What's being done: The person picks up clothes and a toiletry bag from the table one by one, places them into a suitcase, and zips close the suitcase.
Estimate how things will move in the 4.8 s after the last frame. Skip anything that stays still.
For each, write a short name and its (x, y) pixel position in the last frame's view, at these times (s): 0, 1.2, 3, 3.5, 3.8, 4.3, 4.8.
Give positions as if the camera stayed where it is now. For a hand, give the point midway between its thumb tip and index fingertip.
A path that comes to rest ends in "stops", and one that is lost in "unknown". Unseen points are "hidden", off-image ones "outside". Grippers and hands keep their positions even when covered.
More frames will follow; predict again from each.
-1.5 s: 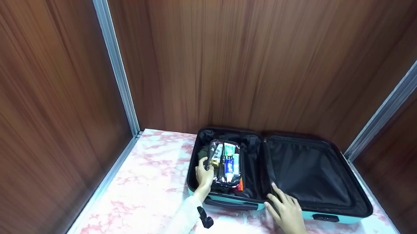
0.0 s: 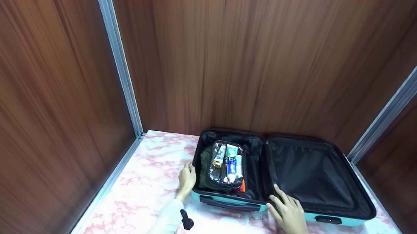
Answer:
turquoise hard-shell suitcase: (274, 175) (274, 175) hidden (277, 173) (274, 169) (267, 160) (264, 158)
right hand: (271, 198) (334, 203) unknown

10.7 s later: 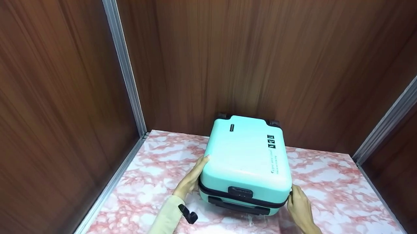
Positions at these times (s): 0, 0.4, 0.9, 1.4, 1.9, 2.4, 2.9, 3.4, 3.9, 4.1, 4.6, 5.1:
left hand: (209, 154) (211, 153) (213, 153) (213, 154) (213, 153) (213, 154) (213, 153) (219, 151) (233, 168) stops
right hand: (293, 186) (289, 186) (292, 183) (293, 181) (295, 184) (295, 189) (297, 192) (297, 191) (297, 191) (297, 192) (297, 200) (295, 204)

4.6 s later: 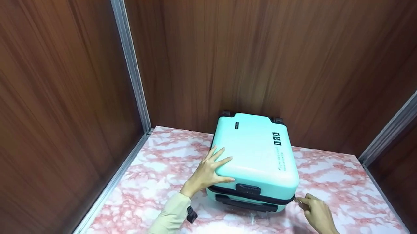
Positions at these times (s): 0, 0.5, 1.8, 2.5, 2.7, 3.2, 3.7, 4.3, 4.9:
left hand: (236, 167) (237, 167) (237, 167) (237, 167) (237, 166) (238, 167) (235, 164) (219, 165) (224, 188)
right hand: (300, 200) (299, 204) (289, 210) (265, 207) (263, 207) (256, 207) (253, 205) stops

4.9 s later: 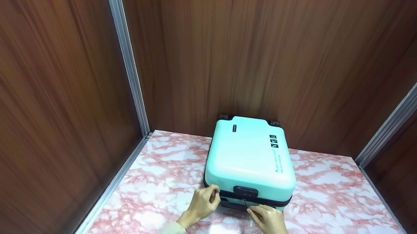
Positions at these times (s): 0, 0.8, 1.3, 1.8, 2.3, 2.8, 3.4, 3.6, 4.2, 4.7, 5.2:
left hand: (222, 190) (244, 204) (247, 209) (241, 207) (244, 206) (243, 203) (245, 204) (243, 204) (232, 201) (222, 197) (216, 194)
right hand: (251, 208) (247, 209) (247, 208) (246, 208) (254, 197) (259, 185) (258, 178) stops

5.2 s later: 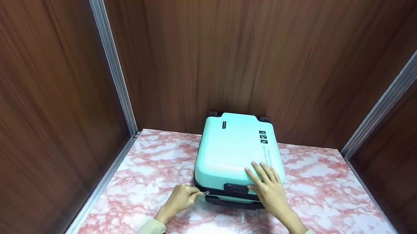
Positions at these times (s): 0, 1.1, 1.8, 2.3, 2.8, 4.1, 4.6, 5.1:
right hand: (250, 176) (244, 175) (231, 175) stops

